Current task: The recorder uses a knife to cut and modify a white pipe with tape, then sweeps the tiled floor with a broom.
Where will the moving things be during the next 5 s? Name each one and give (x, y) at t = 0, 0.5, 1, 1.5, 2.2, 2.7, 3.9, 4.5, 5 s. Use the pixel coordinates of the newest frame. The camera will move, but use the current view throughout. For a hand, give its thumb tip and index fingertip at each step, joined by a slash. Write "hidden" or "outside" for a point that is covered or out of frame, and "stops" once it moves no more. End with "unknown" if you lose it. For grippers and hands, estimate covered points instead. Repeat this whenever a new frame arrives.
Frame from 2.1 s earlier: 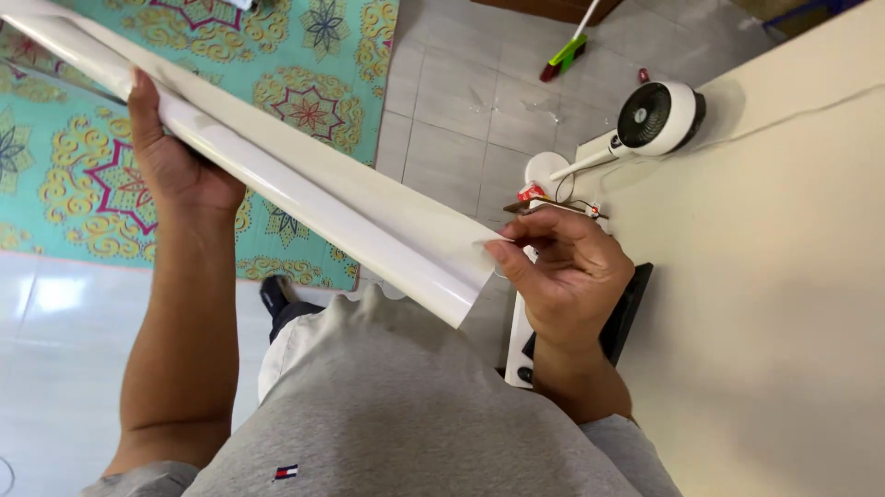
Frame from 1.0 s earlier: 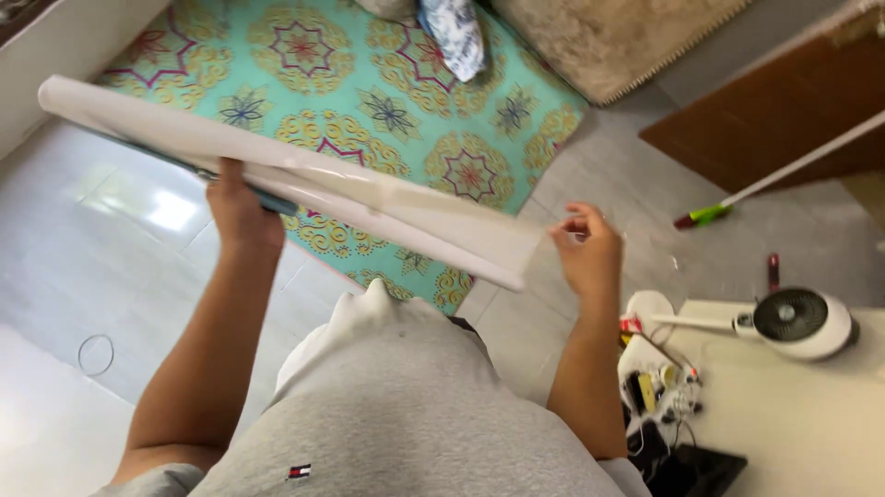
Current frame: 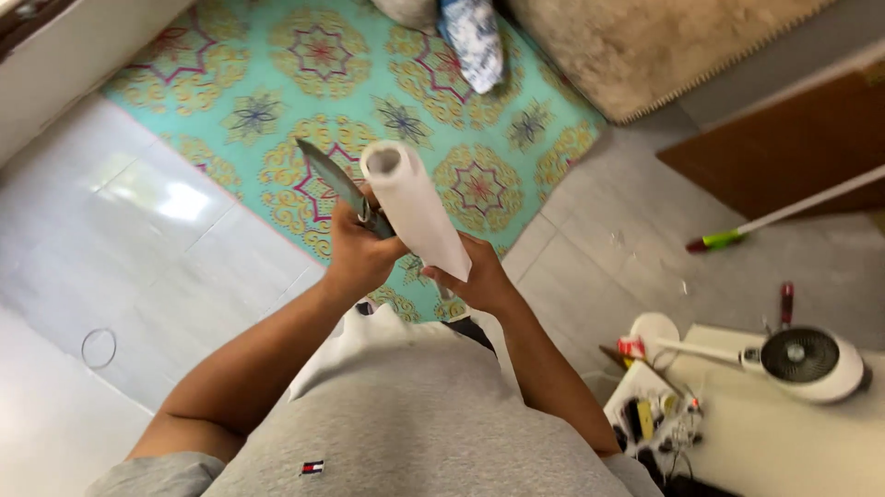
white pipe-like roll: (415, 214) (652, 279) (681, 228) (814, 96) (691, 110) (632, 202) (596, 282) (657, 253) (669, 361)
teal kitchen knife: (343, 186) (639, 236) (709, 141) (861, 10) (692, 82) (623, 170) (584, 266) (650, 237) (654, 350)
green broom with white handle: (799, 206) (799, 206) (799, 206) (799, 206) (799, 206) outside (754, 302) (867, 322) (800, 256)
left hand: (425, 229)/(417, 207) (700, 290)/(709, 248) (719, 207)/(717, 189) (838, 90)/(824, 90) (692, 97)/(690, 98) (629, 188)/(628, 194) (596, 267)/(588, 275) (658, 244)/(650, 245) (664, 348)/(660, 360)
right hand: (425, 277)/(427, 241) (608, 295)/(637, 259) (657, 291)/(673, 259) (774, 187)/(797, 172) outside outside (763, 292)/(759, 295) (883, 321)/(878, 324) (860, 261)/(831, 253)

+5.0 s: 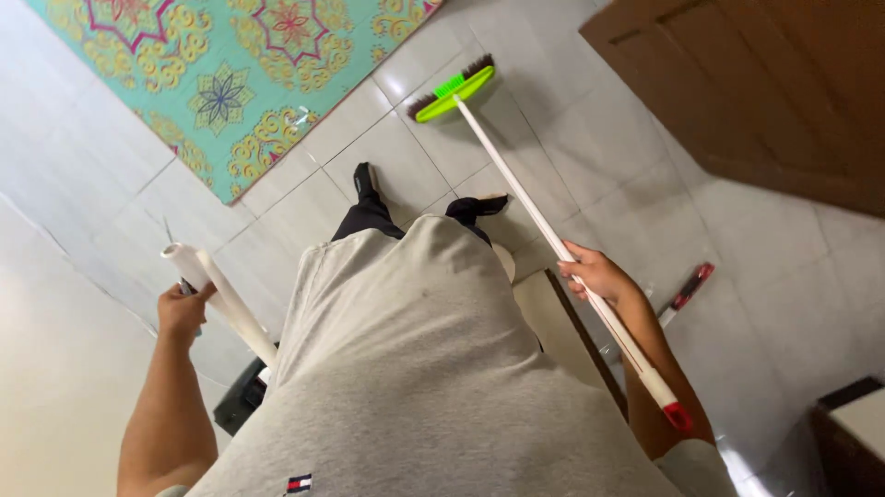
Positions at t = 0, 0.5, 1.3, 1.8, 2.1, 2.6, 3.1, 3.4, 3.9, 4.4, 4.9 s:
white pipe-like roll: (221, 297) (170, 312) (159, 274) (189, 219) (272, 182) (396, 97) (583, 58) (651, 106) (749, 195) outside outside
teal kitchen knife: (182, 280) (134, 312) (127, 267) (149, 188) (248, 147) (405, 56) (606, 40) (680, 87) (807, 212) outside outside
green broom with white handle: (546, 232) (323, 171) (470, 263) (521, 259) (629, 302) (714, 298) (772, 373) (791, 369) (747, 472) (720, 456) (768, 426)
left hand: (215, 282)/(207, 293) (164, 308)/(164, 318) (155, 268)/(149, 277) (185, 196)/(174, 205) (276, 165)/(265, 151) (411, 97)/(403, 74) (594, 72)/(592, 46) (663, 127)/(670, 94) (748, 207)/(749, 182) outside outside
right hand: (561, 266)/(558, 242) (333, 187)/(328, 178) (473, 296)/(476, 280) (522, 277)/(522, 261) (623, 317)/(620, 307) (700, 310)/(692, 315) (759, 378)/(751, 382) (783, 376)/(775, 379) (742, 479)/(734, 467) (715, 462)/(709, 449) (768, 447)/(751, 432)

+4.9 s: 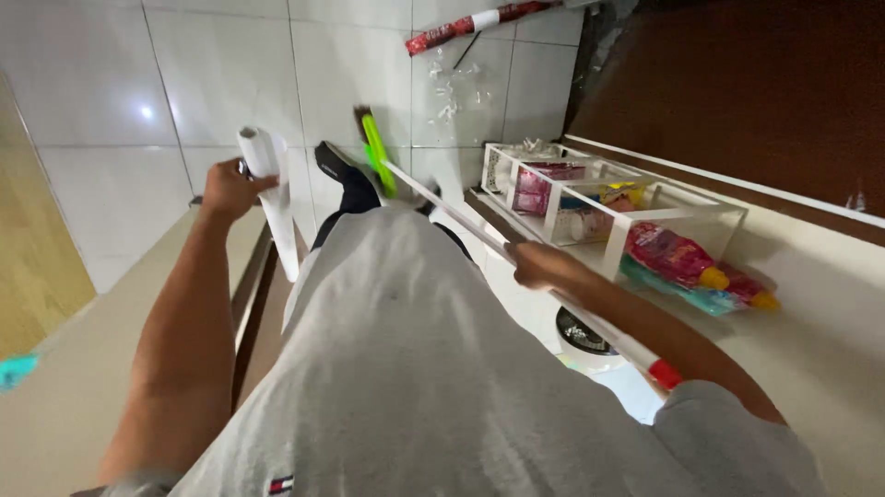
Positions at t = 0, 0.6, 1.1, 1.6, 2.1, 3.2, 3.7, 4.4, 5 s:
white pipe-like roll: (272, 200) (257, 194) (257, 207) (235, 212) (253, 218) (328, 203) (324, 228) (330, 214) (330, 246)
teal kitchen knife: (243, 168) (230, 178) (229, 193) (204, 200) (217, 202) (294, 191) (297, 224) (301, 207) (304, 246)
green broom with white handle: (491, 242) (514, 216) (552, 181) (605, 179) (521, 120) (685, 129) (658, 120) (710, 124) (606, 81)
left hand: (276, 181)/(263, 170) (263, 193)/(250, 183) (263, 205)/(248, 195) (243, 209)/(228, 199) (256, 207)/(239, 197) (333, 196)/(307, 192) (338, 226)/(312, 221) (340, 210)/(314, 204) (340, 241)/(320, 238)
right hand: (520, 270)/(510, 249) (534, 252)/(536, 243) (564, 213)/(563, 205) (614, 208)/(616, 200) (546, 148)/(529, 133) (697, 151)/(679, 136) (671, 141)/(656, 133) (726, 144)/(700, 130) (620, 101)/(607, 97)

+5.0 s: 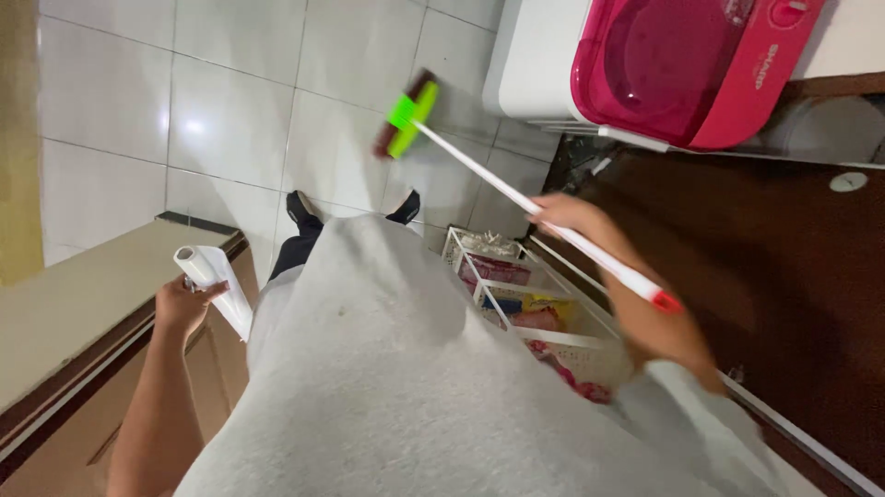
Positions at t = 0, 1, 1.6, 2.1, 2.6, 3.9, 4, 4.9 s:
white pipe-like roll: (219, 287) (193, 276) (94, 146) outside outside (296, 477) outside outside
teal kitchen knife: (189, 282) (153, 241) (46, 111) outside outside outside outside outside
green broom with white handle: (519, 197) (574, 247) (453, 32) outside outside hidden hidden hidden
left hand: (228, 285)/(213, 277) (197, 250)/(179, 243) (91, 128)/(79, 123) outside outside outside outside outside
right hand: (526, 218)/(519, 212) (586, 267)/(573, 246) (493, 28)/(466, 30) outside outside/(610, 12) (248, 400)/(250, 414) (253, 433)/(262, 443) outside

